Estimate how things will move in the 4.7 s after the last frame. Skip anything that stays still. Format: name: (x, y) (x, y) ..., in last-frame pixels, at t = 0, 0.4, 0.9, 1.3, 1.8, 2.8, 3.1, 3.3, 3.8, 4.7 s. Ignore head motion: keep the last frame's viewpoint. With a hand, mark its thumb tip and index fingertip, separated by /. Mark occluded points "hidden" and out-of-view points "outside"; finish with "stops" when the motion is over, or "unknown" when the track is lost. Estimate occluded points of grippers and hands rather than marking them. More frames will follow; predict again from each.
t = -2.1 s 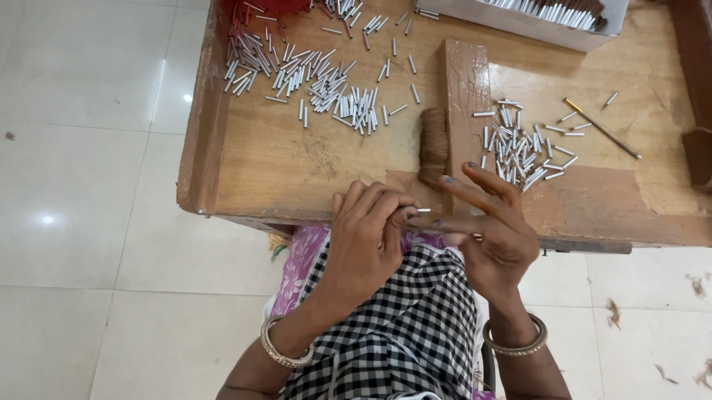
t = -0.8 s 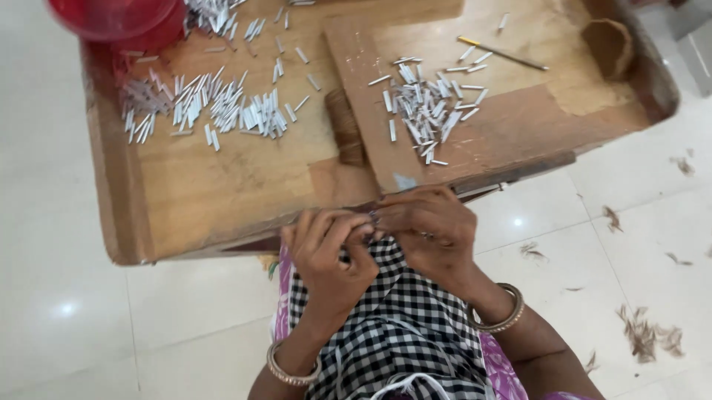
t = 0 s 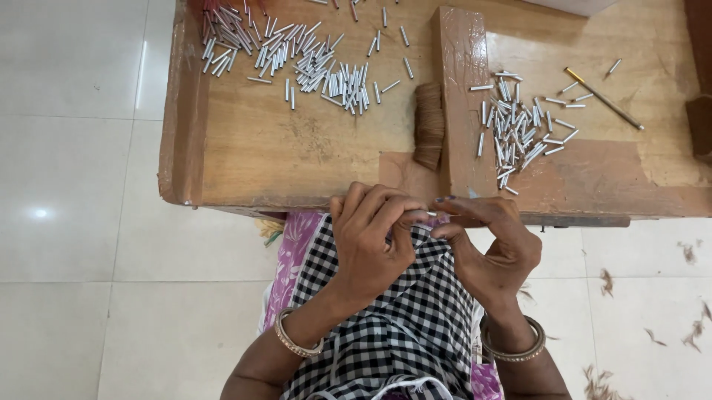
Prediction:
small silver metal tube: (429, 213) (427, 223) (430, 231) hidden hidden hidden hidden hidden hidden hidden
small silver metal tube: hidden hidden hidden hidden hidden hidden hidden hidden (387, 158) (426, 202)
left hand: (409, 206)/(418, 210) (407, 214)/(419, 215) (406, 224)/(420, 222) (424, 207)/(412, 150) (424, 172)/(424, 148) (431, 195)/(432, 190) (424, 200)/(422, 193) (387, 148)/(384, 141) (372, 164)/(374, 154) (408, 196)/(407, 189)
right hand: (441, 219)/(449, 204) (453, 217)/(441, 219) (455, 226)/(445, 225) (454, 178)/(460, 156) (436, 171)/(439, 159) (476, 187)/(467, 181) (448, 200)/(440, 188) (473, 191)/(455, 183) (452, 195)/(444, 193) (462, 196)/(445, 189)

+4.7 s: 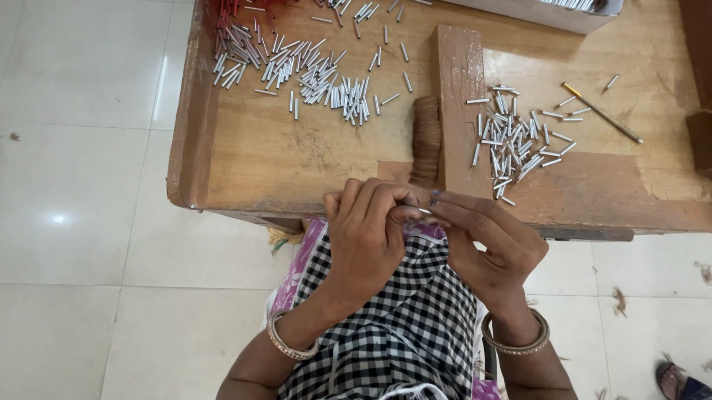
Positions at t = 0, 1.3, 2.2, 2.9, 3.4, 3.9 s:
small silver metal tube: (424, 211) (400, 209) (399, 211) (379, 193) (410, 209) (417, 224)
small tuft of brown hair: (435, 214) (427, 210) (424, 211) (421, 195) (419, 210) (425, 226)
left hand: (407, 205)/(406, 198) (376, 212)/(388, 200) (377, 214)/(386, 203) (357, 198)/(365, 186) (384, 209)/(392, 205) (403, 217)/(405, 218)
right hand: (457, 207)/(441, 199) (444, 209)/(436, 197) (446, 214)/(431, 192) (438, 201)/(433, 192) (427, 212)/(413, 192) (440, 225)/(432, 215)

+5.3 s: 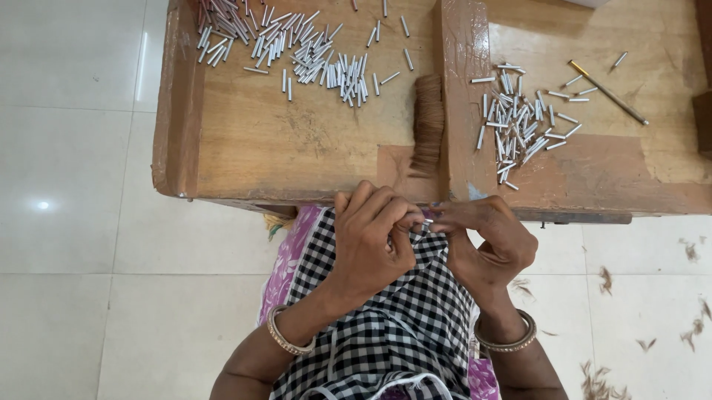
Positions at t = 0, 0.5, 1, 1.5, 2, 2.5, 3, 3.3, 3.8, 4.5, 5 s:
bundle of brown brush hair: (427, 124) (427, 124) (426, 117) (418, 144) (427, 153) (430, 141) stops
small tuft of brown hair: hidden hidden hidden hidden hidden hidden hidden hidden (453, 190) (436, 190) (439, 192)
left hand: (402, 215)/(408, 225) (410, 191)/(401, 146) (401, 123)/(396, 77) (391, 122)/(406, 82) (398, 125)/(421, 81) (392, 127)/(411, 79) (419, 174)/(427, 146) (425, 170)/(425, 158) (441, 181)/(435, 171) (421, 195)/(417, 185) (322, 109)/(317, 105)
right hand: (448, 212)/(439, 213) (493, 184)/(505, 172) (445, 130)/(454, 74) (433, 149)/(427, 105) (438, 164)/(439, 151) (443, 184)/(445, 162) (437, 169)/(438, 161) (440, 172)/(442, 160) (457, 189)/(468, 162) (462, 191)/(448, 181) (459, 186)/(451, 182)

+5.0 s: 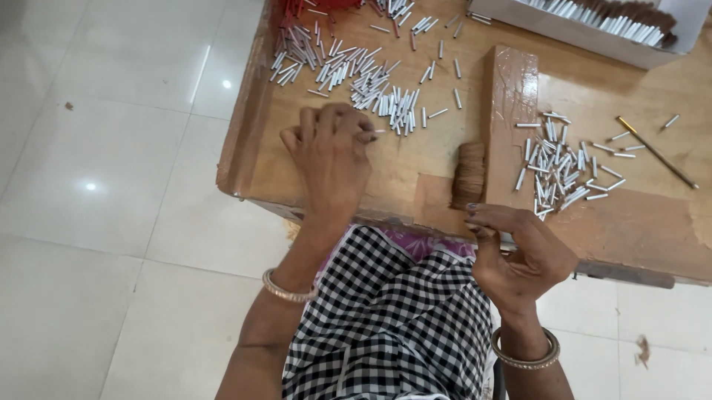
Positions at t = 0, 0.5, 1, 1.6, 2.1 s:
small silver metal tube: (377, 131) (475, 234) (465, 221) (457, 215) (452, 215)
small tuft of brown hair: (469, 219) (483, 237) (475, 225) (470, 218) (467, 218)
left hand: (371, 133)/(367, 128) (458, 226)/(464, 221) (440, 213)/(453, 205) (426, 210)/(442, 199) (432, 211)/(441, 209)
right hand: (489, 217)/(482, 211) (495, 234)/(500, 230) (497, 226)/(489, 215) (482, 218)/(477, 189) (470, 224)/(483, 210)

